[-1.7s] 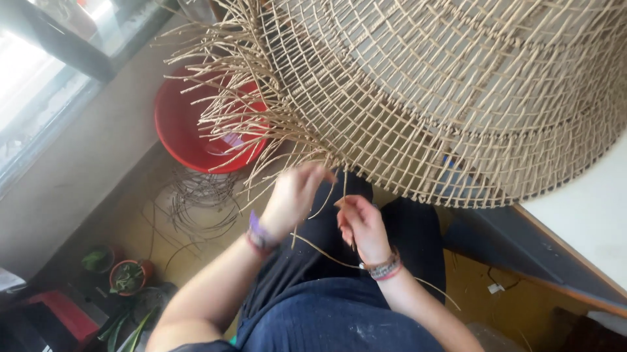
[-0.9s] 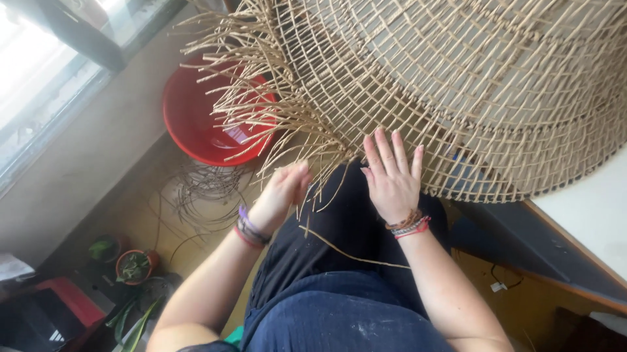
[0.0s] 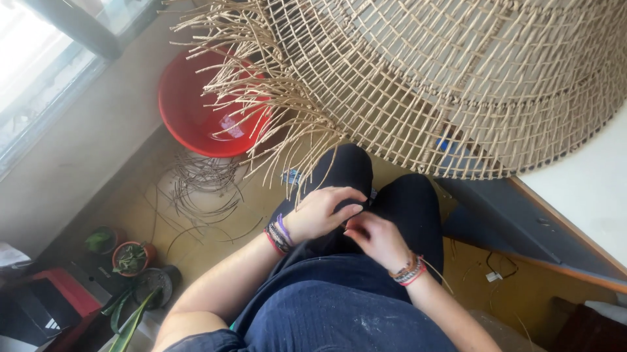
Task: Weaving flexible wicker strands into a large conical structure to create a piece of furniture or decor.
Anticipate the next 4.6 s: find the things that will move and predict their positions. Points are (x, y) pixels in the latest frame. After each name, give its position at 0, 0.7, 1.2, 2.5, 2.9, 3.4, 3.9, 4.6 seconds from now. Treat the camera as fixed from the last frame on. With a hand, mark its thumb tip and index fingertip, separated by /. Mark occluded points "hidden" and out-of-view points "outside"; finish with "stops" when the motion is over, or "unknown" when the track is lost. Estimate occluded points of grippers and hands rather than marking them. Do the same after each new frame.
large woven wicker cone: (441, 66) (441, 66) (441, 66) (433, 66) (427, 70) (421, 66) (427, 70) (433, 71)
single wicker strand: (362, 220) (449, 231) (388, 200) (351, 151) (343, 137) (342, 142) (334, 154) (339, 145)
left hand: (357, 209)/(362, 202) (351, 152)/(374, 162) (379, 169)/(400, 170) (355, 164)/(354, 152) (357, 167)/(356, 154) (355, 162)/(344, 129) (360, 164)/(345, 131) (355, 164)/(353, 183)
right hand: (346, 233)/(351, 229) (506, 211)/(494, 217) (387, 215)/(389, 216) (393, 183)/(377, 163) (347, 155)/(347, 143) (369, 185)/(356, 160) (344, 196)/(338, 182) (350, 158)/(348, 131)

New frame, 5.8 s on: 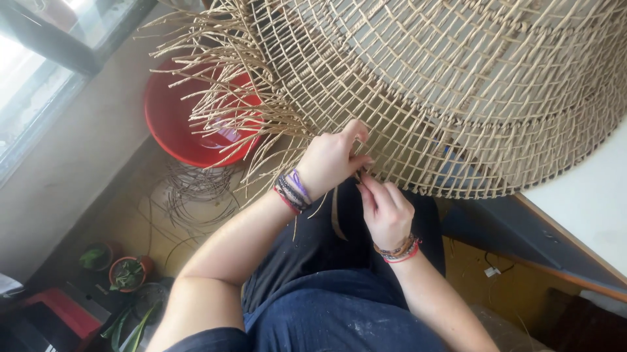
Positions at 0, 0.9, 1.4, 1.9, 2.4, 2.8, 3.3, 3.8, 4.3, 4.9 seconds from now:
single wicker strand: (348, 184) (346, 177) (348, 180) (337, 189) (331, 188) (316, 192) hidden hidden hidden hidden
bundle of wicker strands: (198, 186) (198, 186) (198, 186) (198, 186) (198, 186) (198, 186) (198, 186) (198, 186) (198, 186) (210, 200)
left hand: (365, 160)/(360, 139) (325, 119)/(328, 136) (343, 182)/(348, 210) (333, 197)/(343, 207) (329, 206)/(334, 216) (284, 171)/(290, 174) (225, 199)/(236, 200) (140, 228)/(156, 229) (183, 247)/(188, 240) (217, 200)/(212, 211)
right hand: (361, 183)/(362, 175) (353, 193)/(356, 200) (350, 190)/(340, 197) (366, 183)/(365, 181) (334, 145)/(341, 148) (331, 160)/(328, 158) (263, 244)/(251, 243) (155, 264)/(130, 240) (193, 225)/(181, 212) (205, 214)/(198, 205)

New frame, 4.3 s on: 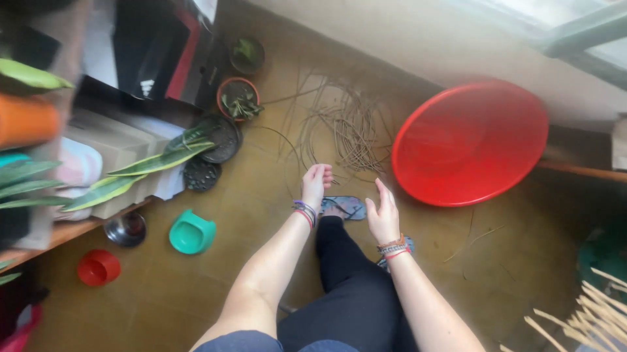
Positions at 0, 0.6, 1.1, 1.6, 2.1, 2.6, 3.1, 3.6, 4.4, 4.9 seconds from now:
bundle of wicker strands: (353, 132) (355, 141) (360, 143) (344, 160) (328, 160) (312, 148) (339, 111) (314, 130) (323, 143) (319, 151)
left hand: (322, 166)/(330, 167) (356, 147)/(340, 140) (349, 147)/(346, 141) (345, 171)/(352, 173) (331, 177)/(329, 182) (316, 158)/(323, 159) (342, 158)/(338, 148) (296, 95)/(297, 98) (319, 114)/(322, 111) (306, 108)/(315, 110)
right hand: (368, 200)/(377, 179) (372, 192)/(377, 176) (376, 185)/(380, 172) (366, 153)/(380, 154) (360, 151)/(357, 156) (361, 144)/(368, 142) (333, 114)/(325, 111) (313, 139)/(309, 145) (315, 157)/(318, 166) (313, 165)/(319, 173)

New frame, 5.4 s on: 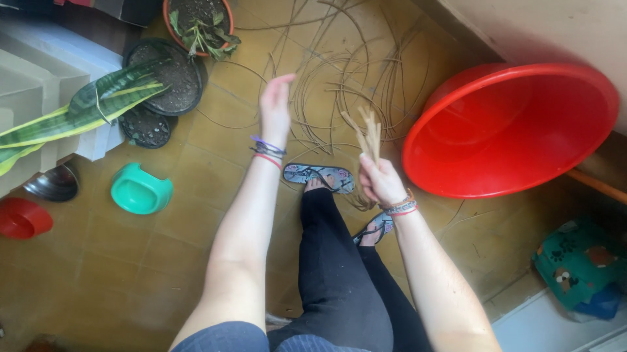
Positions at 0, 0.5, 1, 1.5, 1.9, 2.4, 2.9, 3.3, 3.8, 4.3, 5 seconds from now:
bundle of wicker strands: (371, 156) (383, 153) (380, 149) (378, 141) (384, 143) (399, 144) (411, 139) (368, 148) (354, 166) (397, 153) (366, 166)
small bunch of wicker strands: (302, 93) (302, 93) (301, 60) (372, 124) hidden hidden hidden hidden hidden hidden hidden
left hand: (284, 83)/(293, 75) (305, 87)/(273, 70) (290, 78)/(283, 71) (350, 147)/(340, 133) (365, 167)/(365, 165) (397, 181)/(374, 135) (321, 160)/(327, 159) (349, 134)/(351, 138) (280, 73)/(299, 79) (292, 132)/(291, 123) (357, 110)/(356, 96)
right hand: (365, 153)/(370, 179) (368, 152)/(370, 149) (379, 141)/(373, 146) (355, 143)/(357, 129) (371, 139)/(368, 157) (387, 135)/(376, 151) (403, 128)/(393, 144) (358, 149)/(354, 160) (345, 176)/(350, 183) (370, 158)/(373, 169) (354, 178)/(360, 185)

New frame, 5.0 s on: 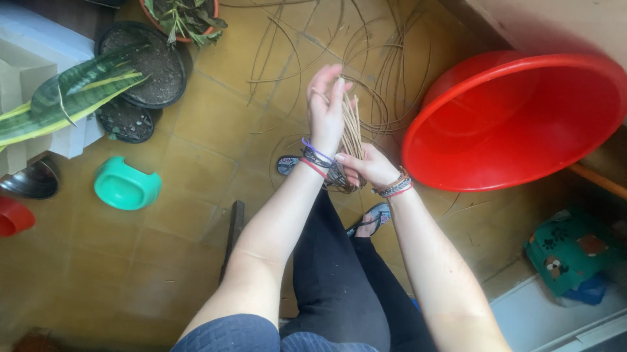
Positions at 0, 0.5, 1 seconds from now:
bundle of wicker strands: (353, 145) (358, 146) (398, 172)
left hand: (341, 84)/(341, 69) (357, 84)/(370, 72) (386, 181)/(382, 173)
right hand: (341, 159)/(347, 165) (345, 152)/(355, 168) (453, 140)/(443, 158)

